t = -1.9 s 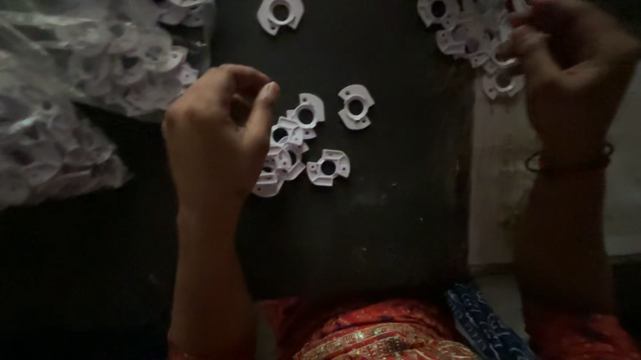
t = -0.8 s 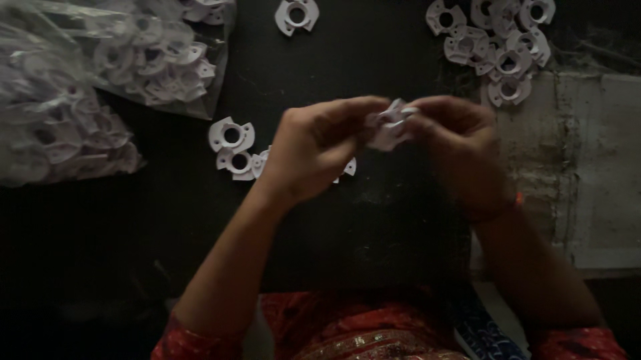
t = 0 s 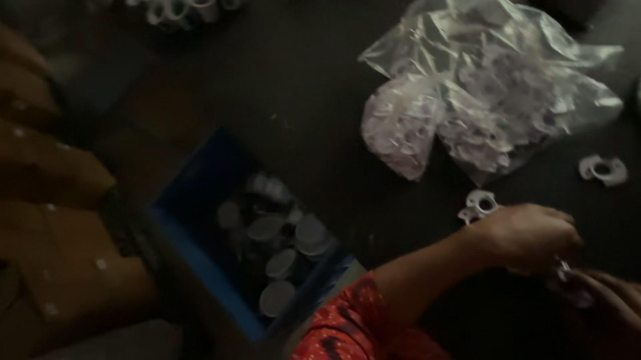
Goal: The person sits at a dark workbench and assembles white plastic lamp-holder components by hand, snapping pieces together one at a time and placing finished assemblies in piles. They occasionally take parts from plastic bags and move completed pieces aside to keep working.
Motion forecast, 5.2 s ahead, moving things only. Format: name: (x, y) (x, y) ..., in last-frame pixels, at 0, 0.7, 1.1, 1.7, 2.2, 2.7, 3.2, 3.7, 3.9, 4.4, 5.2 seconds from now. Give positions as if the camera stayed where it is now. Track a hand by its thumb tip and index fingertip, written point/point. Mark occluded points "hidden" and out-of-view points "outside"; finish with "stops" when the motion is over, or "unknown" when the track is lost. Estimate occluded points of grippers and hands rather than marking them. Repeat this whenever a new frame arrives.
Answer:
white plastic lamp-holder plate: (575, 290) (566, 301) (552, 313) outside outside outside stops
white plastic lamp-holder plate: (563, 270) (591, 217) (614, 261) (625, 297) outside outside stops
white plastic lamp-holder plate: (519, 274) (519, 274) (519, 274) (519, 274) (519, 274) (519, 274) (563, 293) outside outside outside hidden
white plastic lamp-holder plate: hidden hidden hidden hidden (490, 260) (490, 260) (546, 303) outside outside outside outside
white plastic lamp-holder plate: (483, 203) (483, 203) (483, 203) (483, 203) (483, 203) (483, 203) (525, 262) (521, 254) (520, 255) (522, 260) outside
white plastic lamp-holder plate: hidden hidden hidden hidden hidden hidden (513, 272) (501, 251) (499, 251) (500, 256) (569, 353)
white plastic lamp-holder plate: (457, 231) (457, 231) (457, 231) (457, 231) (468, 244) (480, 258) (491, 272) (485, 251) (481, 251) (484, 253) (493, 337)
left hand: (568, 269)/(581, 256) (565, 221)/(579, 206) (582, 256)/(603, 242) (595, 284)/(609, 275) (523, 209)/(535, 181) (475, 284)/(485, 239) (499, 289)/(512, 271) (489, 257)/(503, 243) (488, 254)/(503, 244) (490, 260)/(501, 245) (529, 332)/(533, 310)
right hand: (557, 302)/(561, 266) (567, 338)/(598, 298) (534, 321)/(571, 299) outside outside (503, 290)/(499, 253) (557, 307)/(566, 288) outside outside outside outside/(593, 353)

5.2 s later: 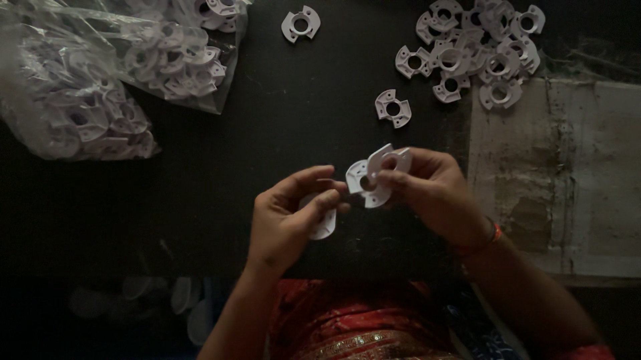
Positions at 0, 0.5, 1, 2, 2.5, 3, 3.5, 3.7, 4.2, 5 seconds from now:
white plastic lamp-holder plate: (301, 24) (301, 24) (301, 24) (301, 24) (301, 24) (301, 24) (310, 45) (313, 62) (410, 184) (475, 129)
white plastic lamp-holder plate: (388, 170) (352, 214) (341, 203) (472, 58) hidden hidden hidden hidden hidden hidden
white plastic lamp-holder plate: (367, 183) (370, 230) (374, 225) (504, 62) hidden hidden hidden hidden hidden hidden
white plastic lamp-holder plate: (319, 216) (309, 258) (319, 268) (325, 202) (374, 183) (403, 224) (487, 77) (491, 76) hidden hidden
small clear bag full of white parts: (72, 100) (72, 100) (72, 100) (72, 100) (72, 100) (72, 100) (72, 100) (72, 100) (72, 100) (36, 96)
left hand: (331, 194)/(329, 173) (327, 203)/(338, 213) (340, 212)/(352, 206) (310, 170)/(320, 157) (329, 189)/(325, 161) (310, 75)/(301, 45) (321, 47)/(311, 23) (330, 62)/(328, 43) (411, 198)/(404, 196) (173, 65)/(120, 45)
right hand: (387, 173)/(379, 170) (370, 227)/(369, 221) (372, 232)/(372, 224) (506, 62)/(509, 48) (395, 191)/(389, 171) (419, 236)/(426, 230) (510, 95)/(521, 94) (514, 90)/(523, 92) (436, 179)/(413, 178) (444, 105)/(449, 101)

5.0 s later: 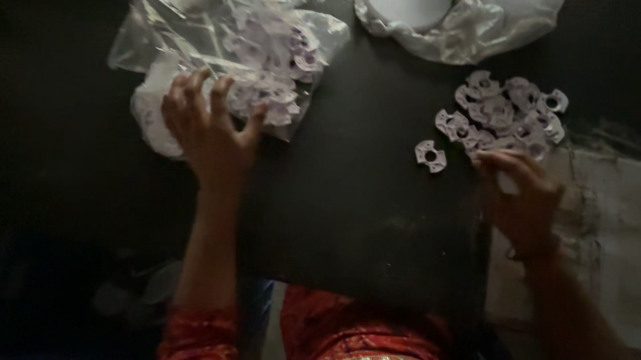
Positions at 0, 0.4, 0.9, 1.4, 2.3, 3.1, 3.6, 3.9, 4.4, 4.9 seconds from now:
small clear bag full of white parts: (165, 110) (93, 90) (171, 118) stops
large open clear bag of white parts: (245, 55) (229, 39) (223, 48) (242, 64) (262, 85) stops
white plastic lamp-holder plate: hidden hidden hidden hidden hidden (409, 184) (385, 176) stops
white plastic lamp-holder plate: hidden hidden hidden hidden hidden (440, 172) (431, 173) (420, 172) (416, 175) (536, 122)
white plastic lamp-holder plate: hidden hidden hidden hidden hidden (433, 184) (421, 183) (409, 186) (409, 189) (564, 143)
left hand: (261, 100)/(229, 82) (167, 69)/(153, 54) (226, 79)/(211, 40) (209, 80)/(204, 48) (479, 346)/(476, 337) (486, 355)/(478, 357) (492, 353)/(477, 354) (480, 351)/(470, 352) (490, 356)/(477, 355) (490, 351)/(477, 341)
right hand: (476, 156)/(480, 153) (287, 72)/(272, 65) (247, 127)/(230, 101) (313, 187)/(300, 160) (371, 217)/(363, 157) (447, 191)/(446, 172) (425, 189)/(434, 177) (470, 187)/(458, 184) (406, 201)/(409, 161) (537, 125)/(542, 112)

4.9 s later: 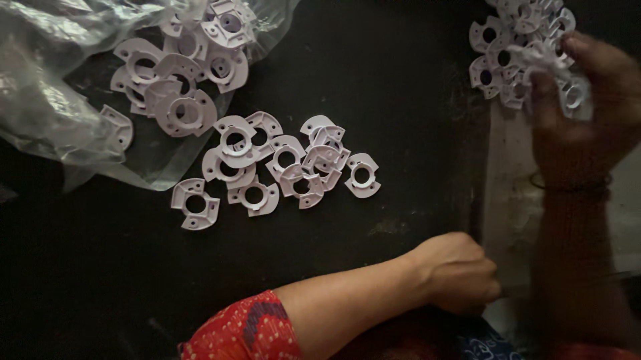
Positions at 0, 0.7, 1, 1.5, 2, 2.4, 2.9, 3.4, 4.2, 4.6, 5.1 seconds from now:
white plastic lamp-holder plate: (363, 175) (363, 175) (363, 175) (363, 175) (363, 175) (363, 175) (363, 175) (363, 175) (445, 192) (416, 234) (505, 119)
white plastic lamp-holder plate: (319, 133) (319, 133) (319, 133) (319, 133) (319, 133) (319, 133) (319, 133) (319, 133) (382, 215) (399, 229) hidden
white plastic lamp-holder plate: (327, 150) (356, 146) (415, 154) (423, 224) (430, 218) (418, 239) (443, 195) hidden hidden hidden hidden
white plastic lamp-holder plate: (324, 170) (324, 170) (324, 170) (329, 196) (362, 226) (404, 258) (432, 204) hidden hidden hidden hidden
left hand: (476, 304)/(461, 295) (474, 298)/(468, 286) (458, 300)/(440, 297) (328, 210)/(319, 183) (339, 197)/(341, 178) (382, 227)/(381, 199) (349, 217)/(355, 189) (289, 199)/(286, 179) (371, 207)/(376, 184) (383, 224)/(391, 209) (253, 216)/(227, 198)
right hand: (543, 72)/(552, 55) (358, 163)/(348, 152) (446, 134)/(425, 120) (449, 205)/(421, 188) (454, 200)/(432, 182) (447, 225)/(427, 207) (465, 177)/(453, 175) (450, 101)/(455, 87) (467, 174)/(438, 187) (429, 219)/(407, 228) (463, 94)/(462, 80)

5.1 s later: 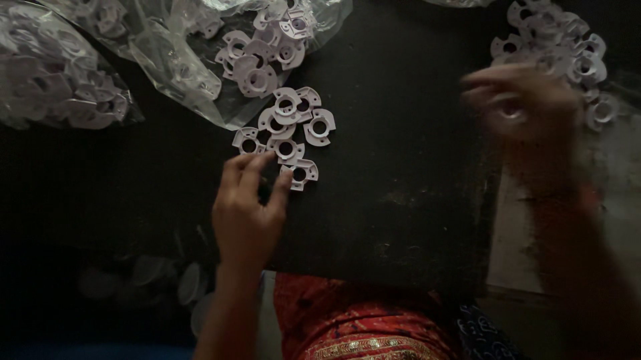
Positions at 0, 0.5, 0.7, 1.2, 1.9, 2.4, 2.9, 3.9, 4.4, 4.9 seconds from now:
white plastic lamp-holder plate: (249, 144) (249, 144) (249, 144) (249, 144) (249, 144) (249, 144) (249, 144) (249, 144) (255, 143) (331, 188)
white plastic lamp-holder plate: (299, 175) (299, 175) (299, 175) (299, 175) (299, 175) (299, 175) (299, 175) (299, 175) (310, 185) (416, 215)
white plastic lamp-holder plate: (319, 127) (345, 137) (373, 162) (567, 71) hidden hidden hidden hidden hidden hidden
white plastic lamp-holder plate: (285, 149) (317, 145) (325, 146) (360, 189) (402, 242) (413, 264) (415, 268) (547, 80) hidden hidden
left hand: (286, 173)/(269, 156) (319, 162)/(314, 145) (333, 165)/(321, 130) (341, 167)/(353, 160) (374, 231)/(381, 203) (382, 259)/(386, 217) (380, 264)/(392, 227) (238, 184)/(232, 158) (272, 155)/(247, 131) (310, 189)/(315, 171)
right hand: (478, 93)/(478, 82) (331, 143)/(336, 117) (368, 174)/(369, 145) (576, 59)/(585, 52) (428, 244)/(417, 213) (438, 260)/(427, 234) (438, 266)/(427, 242) (531, 120)/(542, 98) (310, 202)/(310, 156) (415, 218)/(412, 212)

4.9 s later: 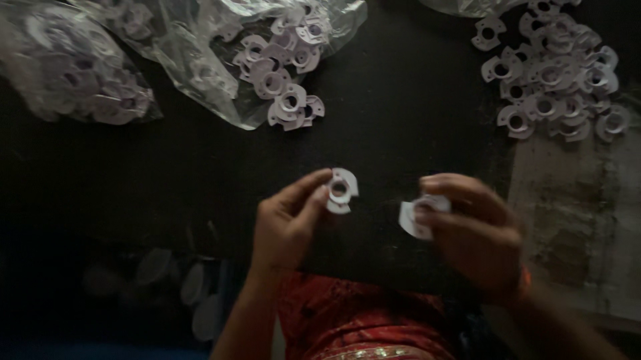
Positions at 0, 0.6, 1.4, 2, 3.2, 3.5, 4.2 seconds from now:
large open clear bag of white parts: (230, 50) (230, 50) (230, 50) (221, 16) (228, 48) stops
white plastic lamp-holder plate: (340, 190) (397, 240) (577, 75) hidden hidden hidden hidden
white plastic lamp-holder plate: (425, 216) (427, 252) (591, 91) hidden hidden hidden hidden
white plastic lamp-holder plate: (290, 101) (290, 101) (290, 101) hidden (371, 119) (368, 124) (412, 152)
left hand: (319, 190)/(324, 173) (378, 235)/(381, 200) (319, 138)/(329, 122) (275, 82)/(262, 53) (357, 116)/(364, 117) (356, 114)/(370, 124) (396, 188)/(400, 180)
right hand: (422, 222)/(420, 216) (415, 255)/(426, 244) (565, 99)/(567, 89) (283, 83)/(262, 46) (388, 169)/(395, 152) (358, 185)/(372, 166) (395, 168)/(400, 147)

